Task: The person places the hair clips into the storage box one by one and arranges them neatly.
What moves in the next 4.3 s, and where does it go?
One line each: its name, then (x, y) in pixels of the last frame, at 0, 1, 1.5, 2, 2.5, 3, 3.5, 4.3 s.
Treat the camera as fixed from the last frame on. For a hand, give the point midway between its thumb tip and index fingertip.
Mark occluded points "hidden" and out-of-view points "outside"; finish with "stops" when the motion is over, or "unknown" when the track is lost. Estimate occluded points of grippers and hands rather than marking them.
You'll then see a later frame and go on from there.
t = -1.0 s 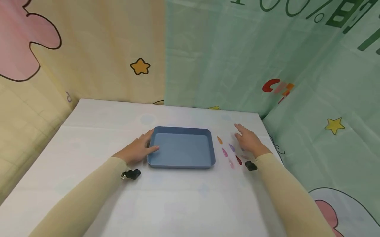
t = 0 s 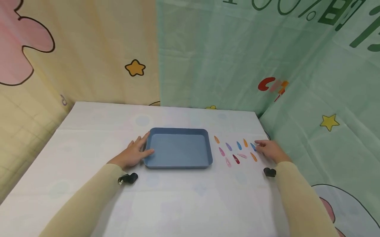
blue snap hair clip: (253, 147) (253, 147) (253, 144) (244, 134) (230, 129) (215, 128) (201, 129) (185, 132)
right hand: (256, 146) (254, 148) (254, 144) (243, 134) (229, 129) (214, 128) (200, 129) (183, 132)

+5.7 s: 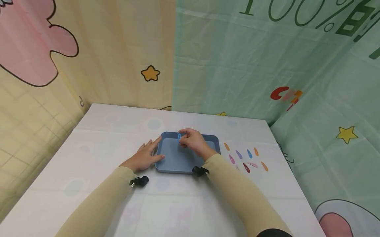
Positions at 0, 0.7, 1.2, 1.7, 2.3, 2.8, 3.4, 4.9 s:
blue snap hair clip: (179, 138) (173, 138) (169, 139) (168, 141) (167, 143) stops
right hand: (177, 137) (171, 138) (166, 139) (164, 141) stops

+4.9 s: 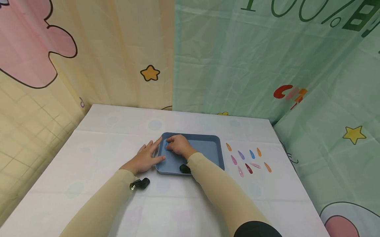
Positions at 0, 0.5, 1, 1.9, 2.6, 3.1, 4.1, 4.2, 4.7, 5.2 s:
right hand: (164, 144) (164, 144) (164, 144) (164, 144) (166, 142) (176, 133) (208, 128) (212, 128) (229, 129) (242, 133)

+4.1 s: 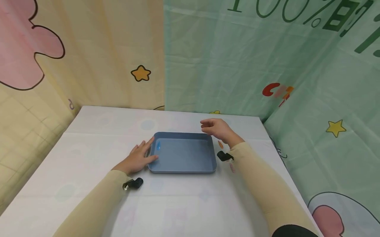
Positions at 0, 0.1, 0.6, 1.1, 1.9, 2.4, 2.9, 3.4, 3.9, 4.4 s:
right hand: (200, 126) (203, 126) (220, 127) (233, 130) (248, 140) (252, 145) stops

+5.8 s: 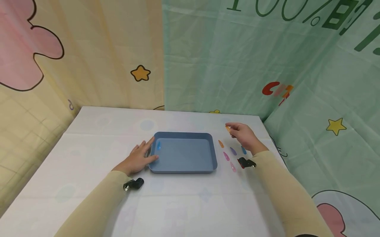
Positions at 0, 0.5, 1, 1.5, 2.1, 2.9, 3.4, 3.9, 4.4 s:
orange snap hair clip: (229, 129) (218, 128) (205, 130) (196, 130) (187, 132) (176, 136) (171, 138) (168, 139) (166, 141)
right hand: (227, 127) (216, 127) (203, 127) (195, 128) (185, 130) (173, 135) (168, 136) (164, 137) (162, 138)

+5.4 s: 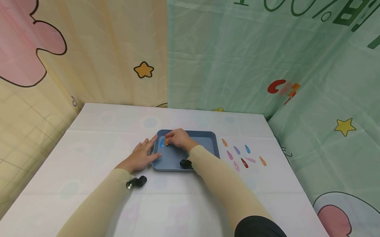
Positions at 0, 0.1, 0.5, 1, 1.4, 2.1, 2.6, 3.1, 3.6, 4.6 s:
right hand: (164, 140) (164, 141) (164, 142) (164, 142) (164, 142) (164, 143) (163, 143) (163, 144) (164, 142) (192, 120)

